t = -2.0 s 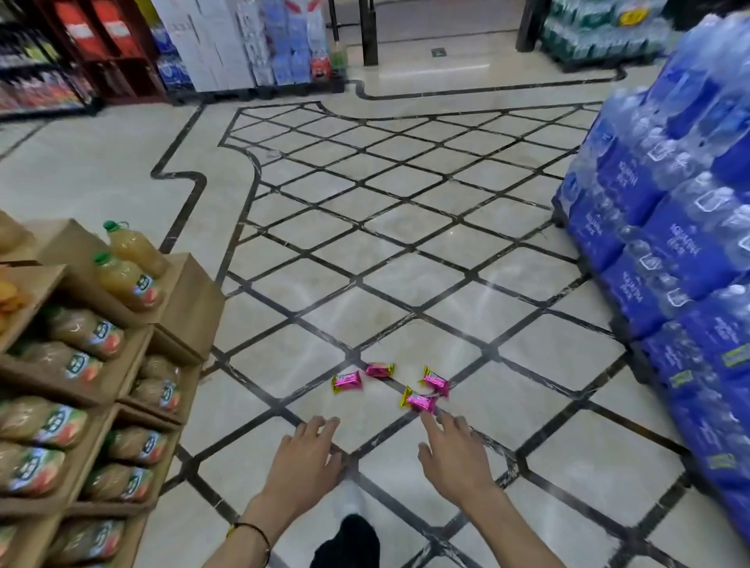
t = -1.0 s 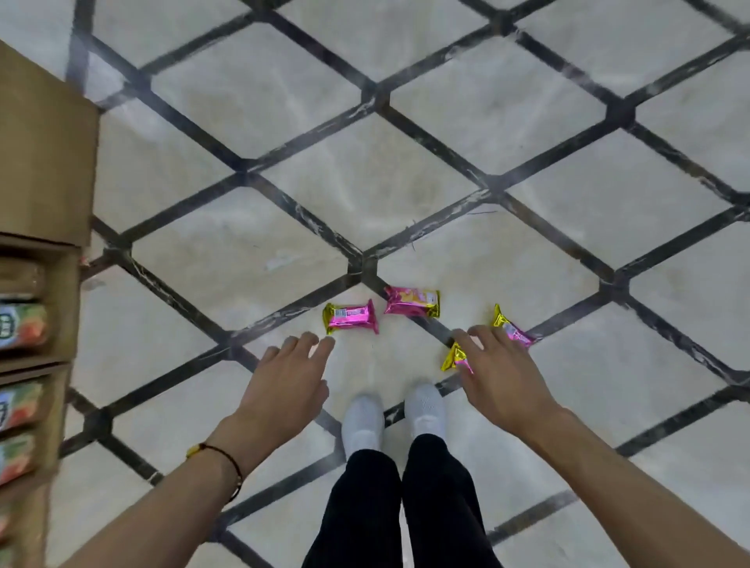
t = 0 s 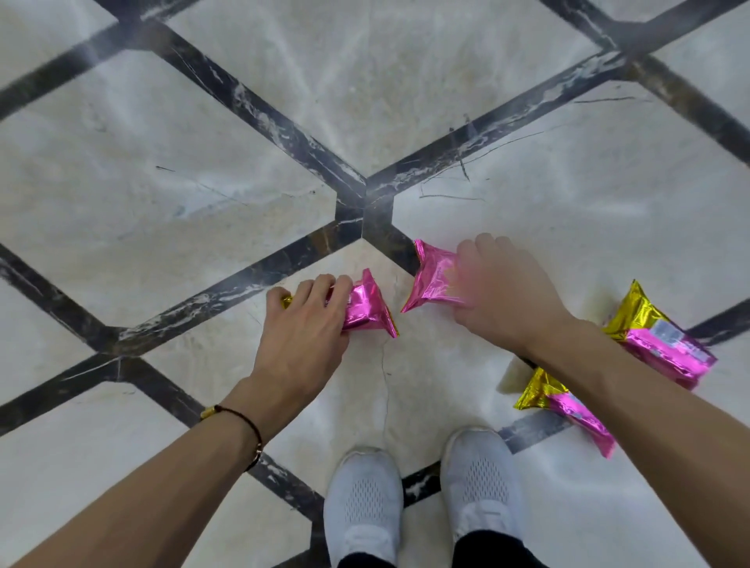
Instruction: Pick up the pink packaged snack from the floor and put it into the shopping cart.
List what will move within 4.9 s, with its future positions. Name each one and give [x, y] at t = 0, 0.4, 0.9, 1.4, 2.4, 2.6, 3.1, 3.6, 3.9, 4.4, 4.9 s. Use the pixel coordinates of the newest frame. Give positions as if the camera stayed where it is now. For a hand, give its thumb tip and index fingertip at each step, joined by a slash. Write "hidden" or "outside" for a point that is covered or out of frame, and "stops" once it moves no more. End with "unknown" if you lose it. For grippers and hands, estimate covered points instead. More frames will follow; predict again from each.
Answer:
pink and gold snack packet: [354, 305] [313, 338] hidden hidden hidden hidden hidden hidden hidden hidden hidden
pink and gold snack packet: [438, 278] [526, 314] hidden hidden hidden hidden hidden hidden hidden hidden hidden
left hand: [342, 330]/[343, 287] [303, 400]/[267, 326] unknown
right hand: [457, 309]/[468, 262] [543, 387]/[602, 306] unknown

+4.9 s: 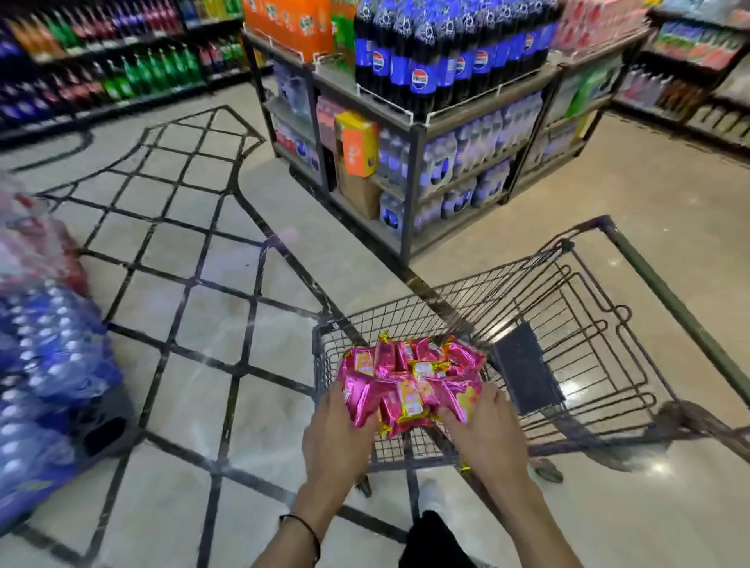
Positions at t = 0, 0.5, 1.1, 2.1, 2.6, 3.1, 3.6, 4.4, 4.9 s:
pink and gold snack packet: [361, 398] [382, 393] [372, 408] [368, 414] [368, 414] hidden hidden hidden hidden
pink and gold snack packet: [458, 397] [481, 346] [460, 362] [457, 353] hidden hidden hidden hidden hidden
left hand: [382, 411]/[356, 385] [413, 379]/[393, 365] [400, 383]/[381, 376] [398, 383]/[382, 368] [342, 386]/[333, 359] outside outside unknown
right hand: [442, 403]/[485, 386] [469, 348]/[502, 339] [449, 366]/[476, 359] [454, 362]/[458, 348] [400, 355]/[398, 333] [307, 478]/[276, 448] outside outside unknown

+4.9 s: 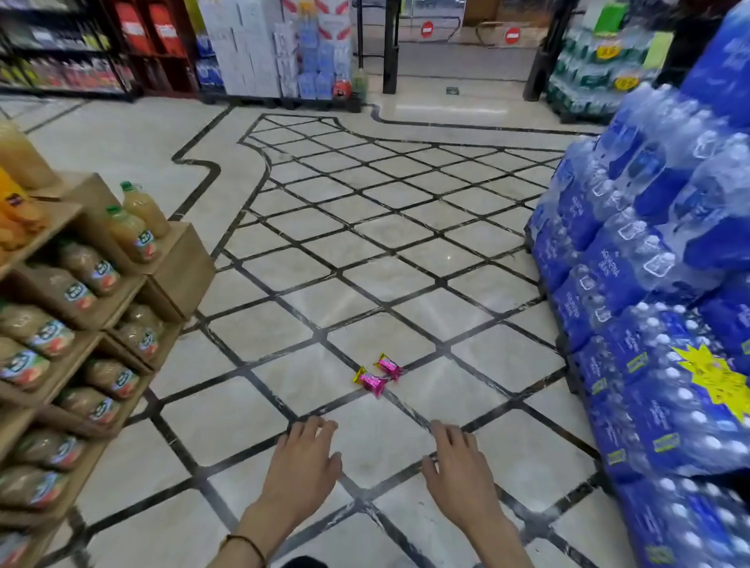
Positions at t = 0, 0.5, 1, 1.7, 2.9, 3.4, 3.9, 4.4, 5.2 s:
pink and gold snack packet: [370, 382] [370, 382] [370, 382] [370, 382] [364, 375] [347, 327] [340, 266] [300, 308] outside
pink and gold snack packet: [388, 367] [388, 367] [388, 367] [388, 367] [386, 357] [372, 307] [368, 240] [309, 255] outside
left hand: [338, 450]/[338, 424] [359, 344]/[354, 337] [369, 299]/[363, 298] [367, 352]/[357, 352] [365, 370]/[358, 366] [348, 322]/[342, 317] [341, 260]/[328, 253] [299, 299]/[275, 302] outside
right hand: [426, 453]/[432, 421] [431, 337]/[433, 320] [420, 291]/[417, 279] [400, 341]/[395, 337] [383, 356]/[379, 350] [367, 303]/[365, 298] [363, 234]/[358, 224] [303, 254]/[285, 246] outside

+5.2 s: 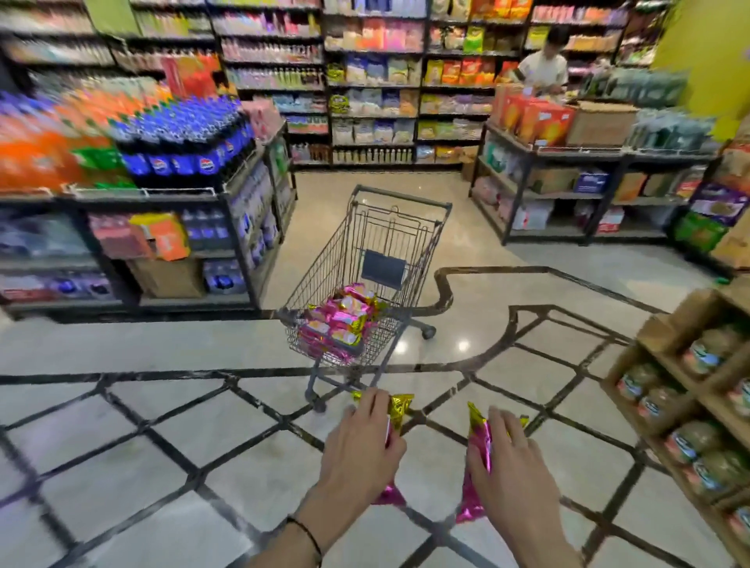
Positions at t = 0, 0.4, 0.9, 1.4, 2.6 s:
pink and gold snack packet: [390, 439] [360, 336] [385, 276] [371, 268] [346, 309]
pink and gold snack packet: [479, 457] [422, 358] [428, 291] [399, 261] [361, 292]
left hand: [399, 428]/[391, 395] [364, 327]/[356, 311] [386, 269]/[374, 261] [365, 257]/[353, 256] [349, 297]/[333, 300]
right hand: [469, 438]/[489, 405] [412, 338]/[424, 320] [423, 279]/[424, 273] [392, 250]/[391, 244] [354, 292]/[345, 286]

